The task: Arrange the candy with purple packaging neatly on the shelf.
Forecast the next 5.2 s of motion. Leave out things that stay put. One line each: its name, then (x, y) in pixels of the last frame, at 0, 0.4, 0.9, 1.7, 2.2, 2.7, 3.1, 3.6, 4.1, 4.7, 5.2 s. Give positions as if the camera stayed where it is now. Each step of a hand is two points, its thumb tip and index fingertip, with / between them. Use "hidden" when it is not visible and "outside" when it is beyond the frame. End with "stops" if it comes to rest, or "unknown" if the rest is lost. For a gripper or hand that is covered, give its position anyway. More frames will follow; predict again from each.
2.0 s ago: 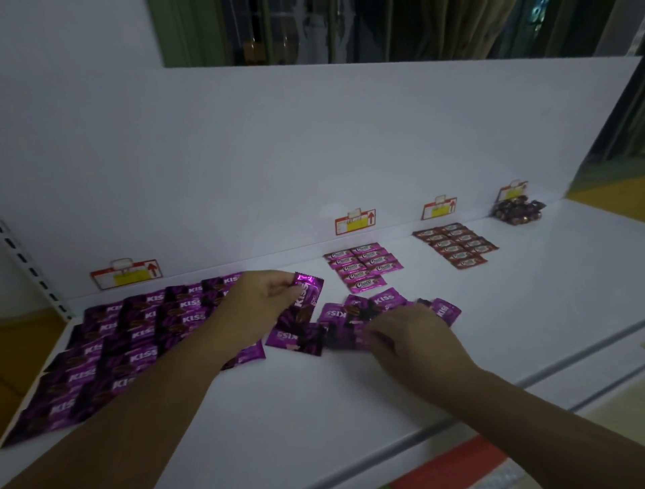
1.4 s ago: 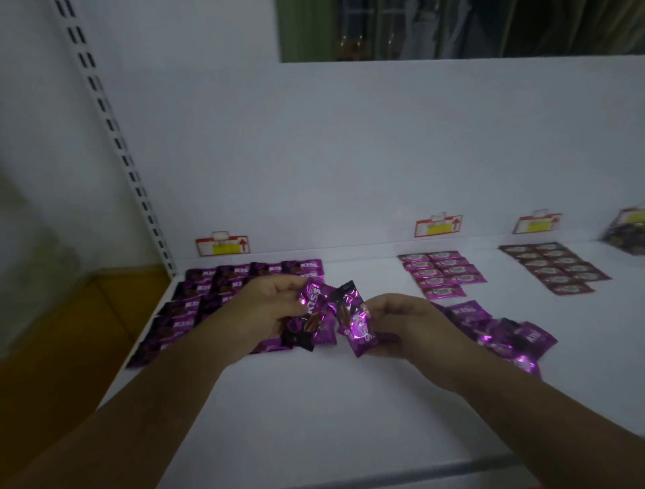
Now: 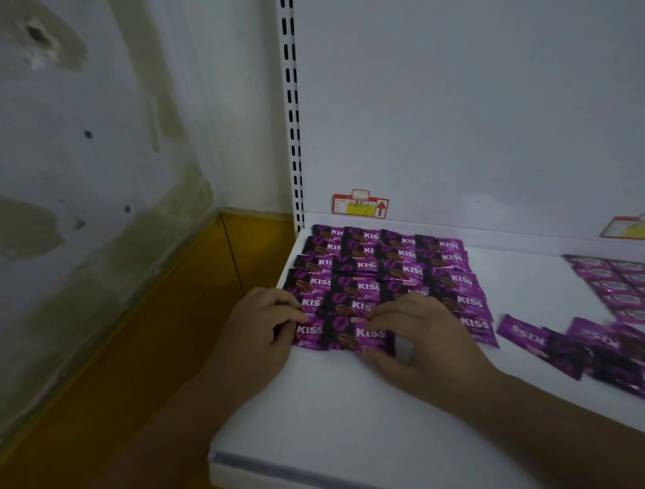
purple KISS candy packet: (306, 334) (304, 333) (305, 330) (274, 328) stops
purple KISS candy packet: (360, 336) (346, 339) (354, 342) (387, 355) stops
purple KISS candy packet: (542, 345) (542, 345) (542, 345) (560, 352) (571, 358) (586, 342) (574, 333) (482, 305) (442, 285) (419, 277) (427, 289)
purple KISS candy packet: hidden hidden hidden hidden hidden outside outside (591, 313) (517, 322) (475, 327) (484, 332)
left hand: (291, 323)/(306, 318) (292, 322)/(305, 315) (297, 310)/(306, 296) (569, 364)/(556, 334) (583, 349)/(553, 341) (610, 378)/(590, 343) (590, 361)/(590, 328) (495, 316)/(510, 308) (473, 315)/(467, 316) (440, 296)/(438, 293) (463, 313)/(456, 312)
right hand: (363, 355)/(364, 328) (356, 357)/(357, 342) (362, 352)/(359, 333) outside/(637, 398) (639, 367)/(614, 352) outside outside (586, 309)/(569, 286) (512, 331)/(512, 302) (473, 357)/(490, 318) (473, 317)/(481, 292)

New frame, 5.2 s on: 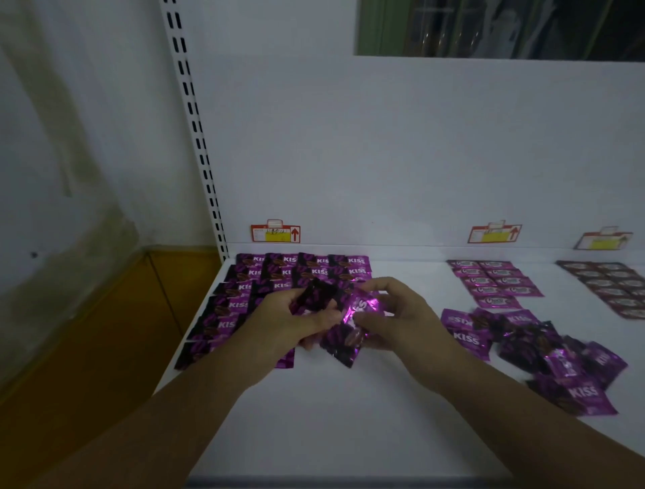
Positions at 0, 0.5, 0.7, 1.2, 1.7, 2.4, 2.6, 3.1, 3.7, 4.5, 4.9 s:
purple KISS candy packet: (314, 297) (304, 308) (293, 305) (261, 313) (320, 334) (377, 332) (368, 327) (376, 328) (367, 350) (373, 350) (375, 350)
purple KISS candy packet: (352, 326) (334, 349) (333, 344) (320, 354) (326, 355) stops
left hand: (342, 313)/(337, 314) (319, 343)/(318, 324) (313, 322)/(309, 319) (265, 282)/(269, 313) (317, 334)/(337, 313) (376, 338)/(373, 320) (354, 320)/(353, 313) (363, 326)/(360, 319) (329, 307)/(333, 306) (519, 343)/(524, 330) (547, 355)/(544, 333)
right hand: (351, 316)/(354, 295) (343, 359)/(338, 337) (338, 361)/(335, 335) (322, 366)/(322, 351) (339, 319)/(341, 311) (372, 352)/(379, 327) (391, 337)/(388, 328) (377, 346)/(379, 325) (380, 363)/(374, 347) (564, 374)/(563, 358) (571, 383)/(587, 382)

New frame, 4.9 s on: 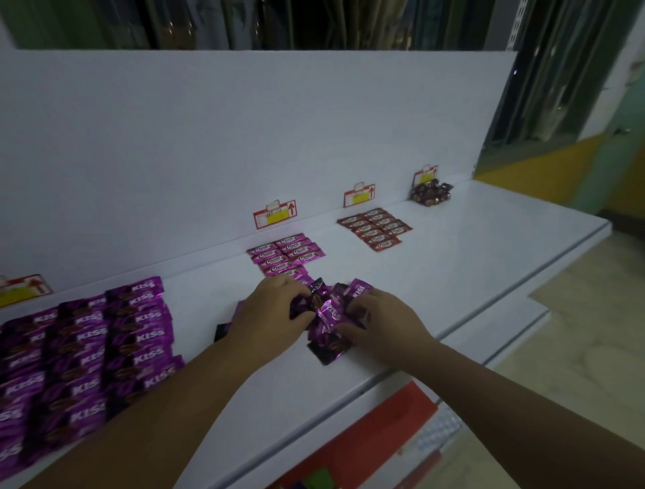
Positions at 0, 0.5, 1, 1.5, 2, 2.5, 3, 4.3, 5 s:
purple KISS candy packet: (321, 305) (328, 306) (306, 297) (198, 329) (87, 385) outside outside (46, 465) (42, 476)
purple KISS candy packet: hidden (360, 308) (352, 296) (266, 315) (161, 380) outside outside outside outside
left hand: (314, 309)/(311, 291) (329, 317)/(327, 283) (303, 301)/(303, 282) (196, 330)/(198, 320) (61, 389)/(61, 375) outside outside outside outside
right hand: (335, 324)/(347, 317) (337, 319)/(354, 314) (347, 291)/(349, 292) (278, 324)/(278, 305) (172, 367)/(176, 358) outside outside outside outside/(4, 443)

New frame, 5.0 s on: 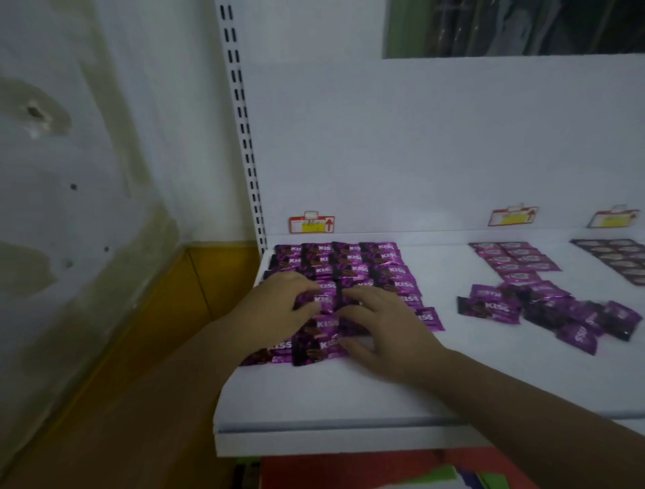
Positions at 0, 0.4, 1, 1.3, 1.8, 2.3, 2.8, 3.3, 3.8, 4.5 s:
purple KISS candy packet: (618, 320) (618, 320) (616, 320) (622, 318) outside outside (543, 294) (400, 311) (386, 326) (386, 311)
purple KISS candy packet: hidden hidden hidden (601, 318) (613, 319) (616, 301) (491, 285) (354, 308) (346, 296) (321, 292)
left hand: (324, 298)/(326, 280) (431, 297)/(431, 270) (577, 331)/(574, 307) (622, 327)/(597, 319) (622, 320)/(604, 320) (622, 304)/(612, 290) (484, 275)/(487, 280) (366, 311)/(374, 293) (375, 306)/(369, 306) (342, 312)/(333, 303)
right hand: (340, 341)/(338, 316) (455, 348)/(452, 320) (625, 334)/(633, 306) (614, 323)/(617, 320) outside outside (548, 289)/(538, 288) (415, 324)/(422, 319) (384, 320)/(378, 309) (384, 326)/(379, 289)

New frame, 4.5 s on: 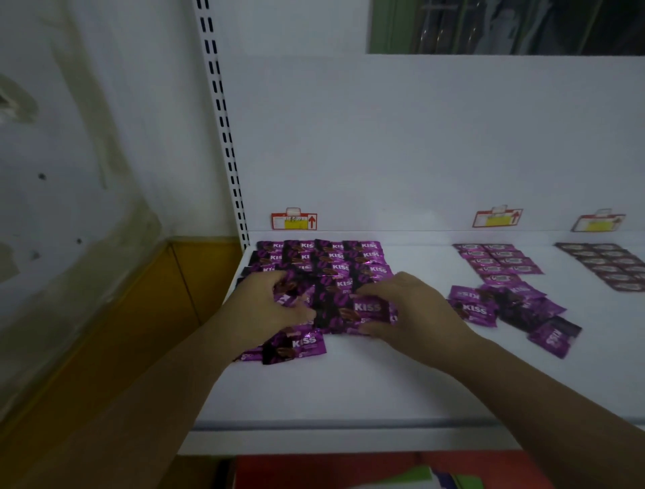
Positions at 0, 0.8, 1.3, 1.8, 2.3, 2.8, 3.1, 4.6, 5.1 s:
purple KISS candy packet: (363, 311) (343, 340) (353, 344) stops
purple KISS candy packet: (294, 289) (297, 302) (390, 313) (411, 318) (408, 340) stops
purple KISS candy packet: hidden hidden hidden hidden hidden hidden hidden (545, 310) (406, 315)
purple KISS candy packet: hidden hidden hidden hidden hidden hidden hidden (552, 322) (400, 288)
purple KISS candy packet: (555, 336) (555, 336) (555, 336) (555, 336) (555, 336) (555, 336) (550, 339) (577, 345) (577, 345)
left hand: (315, 310)/(307, 301) (305, 291)/(310, 290) (378, 287)/(384, 297) (369, 322)/(362, 317) (369, 337)/(360, 320) (401, 306)/(402, 300) (494, 326)/(493, 317) (538, 321)/(540, 313) (424, 309)/(422, 306)
right hand: (357, 326)/(354, 288) (347, 336)/(350, 321) (397, 299)/(389, 294) (407, 330)/(404, 313) (403, 351)/(396, 338) (436, 333)/(429, 317) (532, 345)/(538, 326) (637, 321)/outside (458, 320)/(475, 307)

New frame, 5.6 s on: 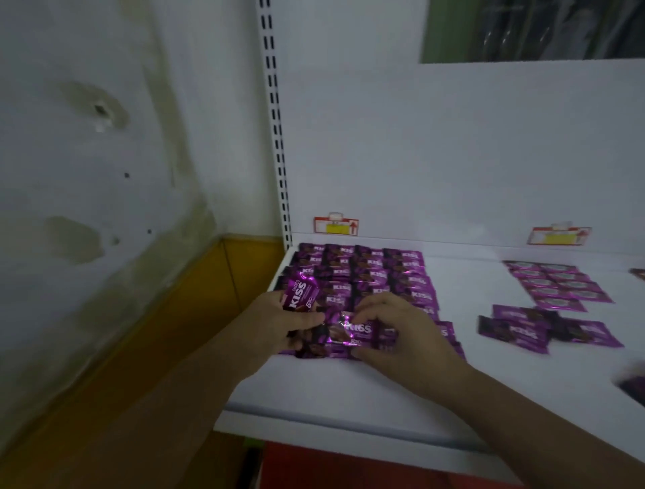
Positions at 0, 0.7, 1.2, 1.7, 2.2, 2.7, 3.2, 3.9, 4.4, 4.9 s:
purple KISS candy packet: (350, 331) (322, 365) (314, 371) (306, 370) (306, 370) (306, 370) (306, 370) hidden hidden hidden
purple KISS candy packet: (299, 298) (240, 292) (261, 303) (307, 333) (326, 356) (319, 369) hidden hidden hidden hidden
purple KISS candy packet: (514, 334) (514, 334) (514, 334) (514, 334) (514, 334) (514, 334) (514, 334) (526, 336) (538, 345) (547, 337)
purple KISS candy packet: (633, 386) (633, 386) (633, 386) (633, 386) (633, 386) (633, 386) (633, 386) (618, 377) (609, 391) (601, 406)
left hand: (326, 320)/(319, 306) (245, 288)/(252, 302) (264, 299)/(275, 299) (305, 333)/(316, 319) (285, 370)/(291, 349) (290, 344)/(295, 331) (452, 339)/(460, 323) (511, 338)/(511, 334) (527, 357)/(528, 336) (535, 353)/(550, 334)
right hand: (351, 354)/(348, 324) (278, 384)/(282, 366) (269, 376)/(275, 354) (312, 352)/(310, 319) (322, 376)/(328, 355) (319, 384)/(326, 362) (479, 383)/(478, 359) (599, 373)/(628, 370) outside/(622, 383) (627, 417)/(597, 390)

